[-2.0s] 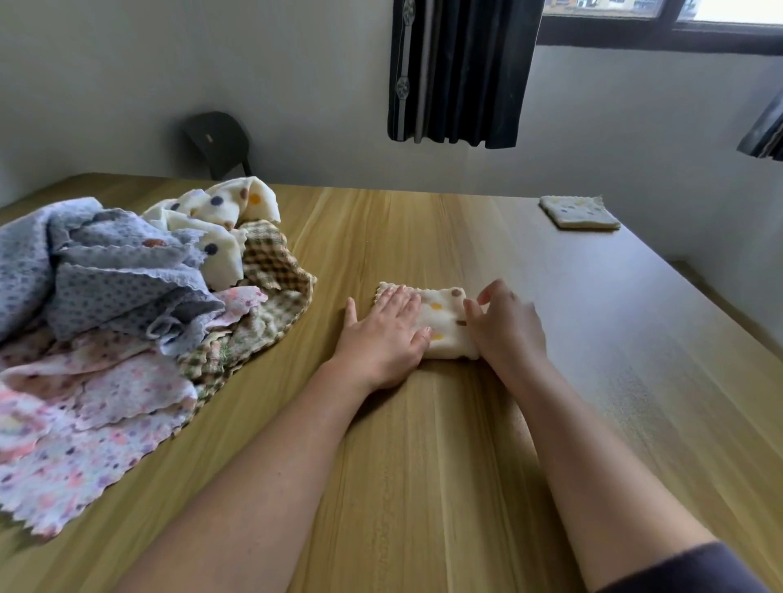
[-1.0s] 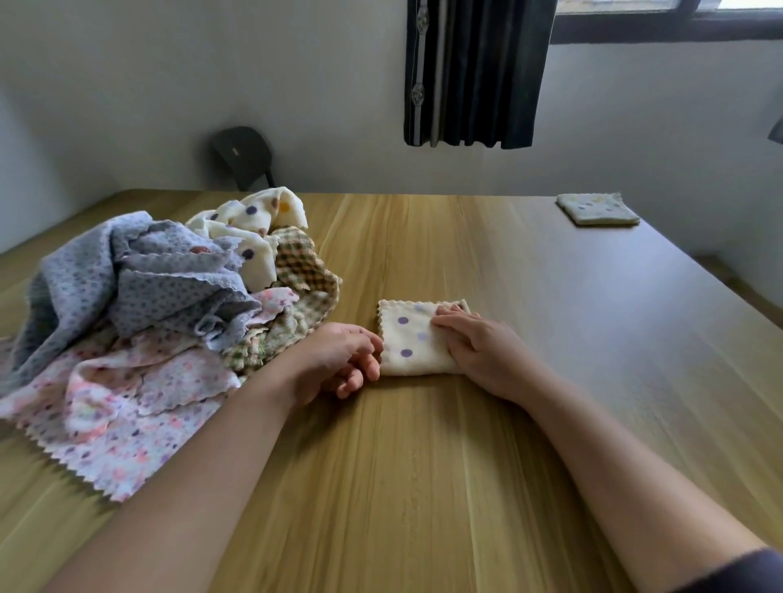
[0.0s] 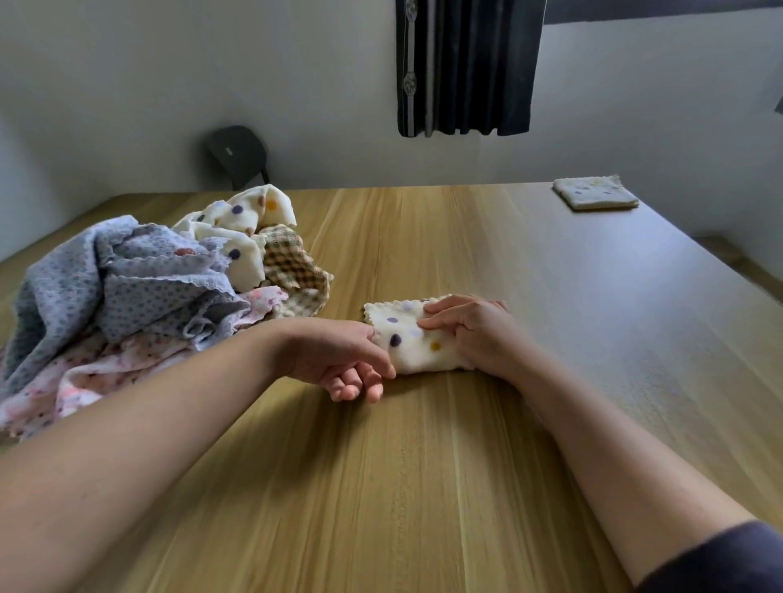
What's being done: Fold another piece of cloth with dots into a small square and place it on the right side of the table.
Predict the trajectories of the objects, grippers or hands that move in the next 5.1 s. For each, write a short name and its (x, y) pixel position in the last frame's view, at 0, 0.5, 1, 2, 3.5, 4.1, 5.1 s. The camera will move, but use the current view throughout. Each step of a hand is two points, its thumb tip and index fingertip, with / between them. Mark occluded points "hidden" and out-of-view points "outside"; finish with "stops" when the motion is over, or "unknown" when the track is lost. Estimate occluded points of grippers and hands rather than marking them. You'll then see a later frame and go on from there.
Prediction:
cream polka-dot cloth: (416, 335) (413, 333) (421, 335) (415, 333) (420, 324) (451, 324) (413, 329)
left hand: (392, 377)/(378, 372) (390, 376)/(392, 370) (406, 301)/(405, 290) (417, 314)/(412, 285) (371, 295)/(360, 271) (360, 300)/(356, 276) (429, 319)/(417, 284)
right hand: (452, 317)/(415, 320) (441, 322)/(412, 321) (502, 305)/(473, 292) (443, 337)/(440, 366) (441, 334)/(423, 328) (418, 361)/(401, 321) (485, 325)/(472, 332)

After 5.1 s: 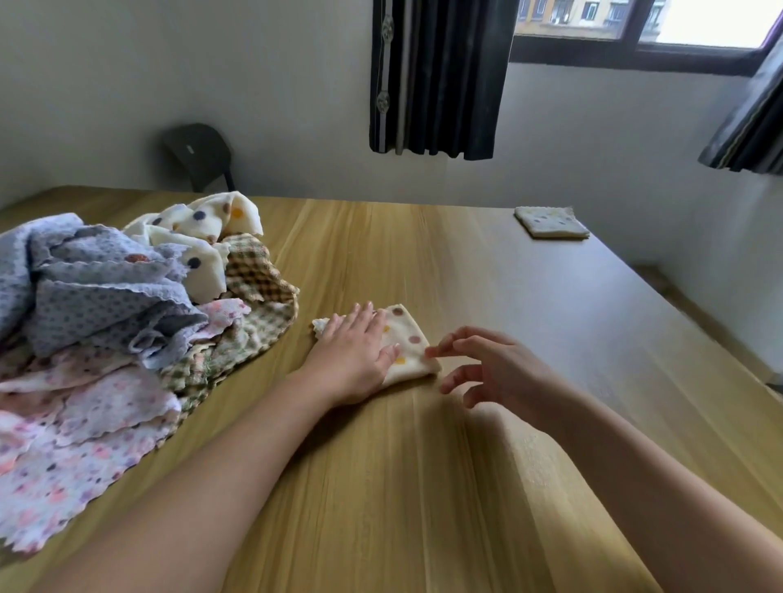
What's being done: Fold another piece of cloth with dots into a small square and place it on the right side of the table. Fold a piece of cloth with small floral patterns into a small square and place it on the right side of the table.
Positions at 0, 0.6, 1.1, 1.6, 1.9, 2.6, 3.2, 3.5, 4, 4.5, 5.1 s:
cream polka-dot cloth: (380, 347) (381, 352) (375, 358) (375, 359) (378, 358) (375, 349) (456, 264) (485, 237) (493, 222) stops
left hand: (398, 338)/(386, 302) (387, 344)/(395, 309) (386, 347)/(398, 314) (390, 350)/(399, 315) (398, 368)/(401, 315) (335, 303)/(323, 268) (394, 282)/(380, 253) (408, 283)/(390, 257) (408, 283)/(392, 254) (409, 282)/(392, 254) (369, 316)/(368, 313)
right hand: (453, 347)/(441, 353) (437, 346)/(427, 357) (412, 385)/(396, 395) (430, 386)/(413, 401) (450, 370)/(437, 388) (390, 356)/(372, 323) (442, 271)/(431, 259) (465, 238)/(461, 230) (470, 220)/(473, 215) (467, 214)/(472, 211) (451, 310)/(443, 290)

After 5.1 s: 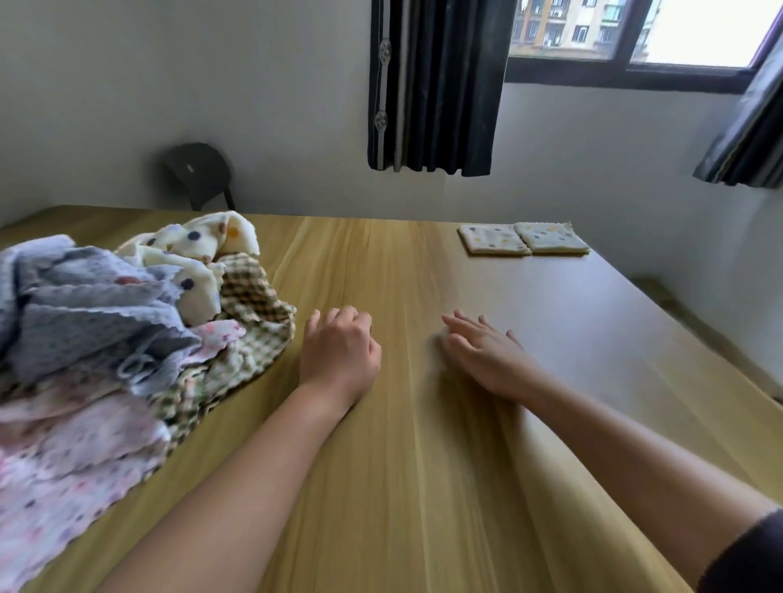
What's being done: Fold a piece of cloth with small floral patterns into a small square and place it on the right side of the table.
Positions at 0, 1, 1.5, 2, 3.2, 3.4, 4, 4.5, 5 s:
lavender-grey small-floral cloth: (98, 315) (108, 307) (113, 297) (145, 287) (398, 450) (389, 443) (415, 492) (426, 470) (418, 453)
left hand: (365, 340)/(364, 337) (156, 334)/(135, 298) (87, 329)/(96, 303) (132, 335)/(132, 310) (340, 417)/(324, 448) (328, 397)/(304, 377) (366, 424)/(330, 385) (334, 402)/(331, 377) (289, 380)/(307, 373)
right hand: (450, 333)/(442, 312) (307, 379)/(300, 371) (150, 291)/(139, 256) (225, 263)/(202, 275) (557, 347)/(511, 377) (489, 373)/(481, 393) (438, 410)/(447, 409) (500, 380)/(468, 371) (508, 362)/(493, 363)

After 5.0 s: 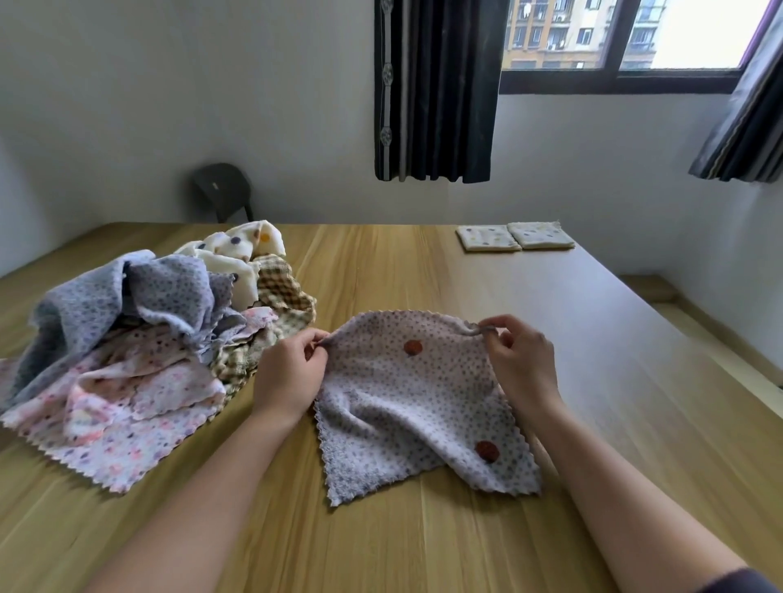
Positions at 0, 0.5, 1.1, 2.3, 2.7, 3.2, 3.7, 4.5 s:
lavender-grey small-floral cloth: (418, 401) (413, 307) (404, 347) (412, 364) (405, 355) (399, 340) (408, 358) (405, 370)
left hand: (317, 345)/(330, 340) (319, 346)/(338, 339) (348, 385)/(359, 387) (382, 415)/(364, 390) (363, 388)/(352, 388) (332, 360)/(337, 356) (320, 344)/(325, 363) (332, 331)/(330, 337)
right hand: (487, 327)/(474, 327) (479, 339)/(470, 334) (469, 376)/(451, 375) (456, 347)/(451, 337) (419, 413)/(423, 399) (469, 350)/(468, 347) (492, 331)/(483, 331) (481, 334)/(484, 352)

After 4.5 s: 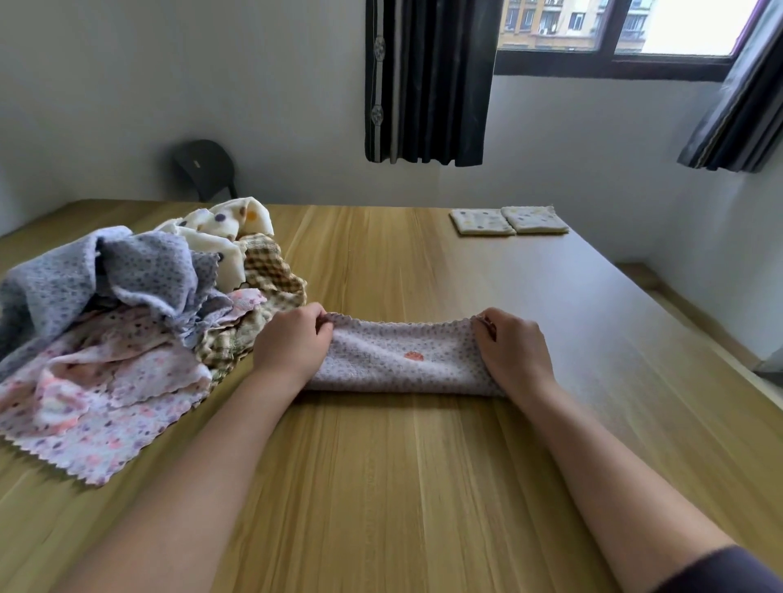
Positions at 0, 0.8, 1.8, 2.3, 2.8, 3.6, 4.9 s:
lavender-grey small-floral cloth: (401, 355) (403, 355) (389, 380) (392, 328) (399, 318) (402, 328) (400, 324)
left hand: (326, 314)/(323, 320) (338, 312)/(329, 289) (371, 338)/(367, 326) (390, 374)/(379, 349) (367, 357)/(374, 336) (367, 304)/(359, 309) (352, 306)/(348, 299)
right hand: (480, 317)/(482, 336) (471, 313)/(477, 288) (444, 336)/(436, 345) (449, 358)/(423, 320) (438, 344)/(429, 341) (441, 299)/(433, 310) (436, 289)/(440, 299)

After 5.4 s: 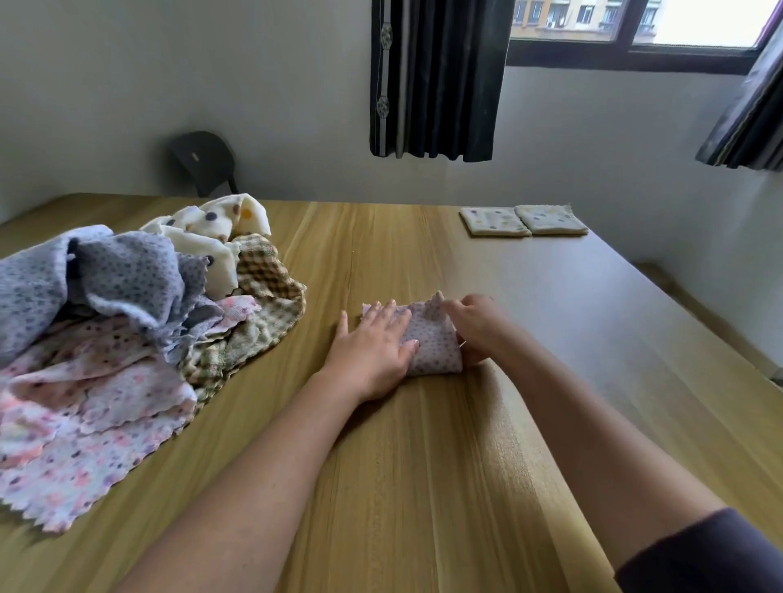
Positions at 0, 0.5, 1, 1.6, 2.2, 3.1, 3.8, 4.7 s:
left hand: (414, 336)/(407, 303) (405, 336)/(409, 304) (417, 344)/(410, 305) (343, 325)/(350, 334) (381, 365)/(377, 350) (393, 372)/(386, 374) (395, 339)/(387, 306) (397, 331)/(396, 304)
right hand: (441, 296)/(449, 320) (443, 309)/(433, 320) (468, 317)/(458, 317) (427, 330)/(420, 301) (414, 346)/(411, 312) (419, 344)/(411, 313) (421, 359)/(412, 316) (437, 359)/(432, 368)

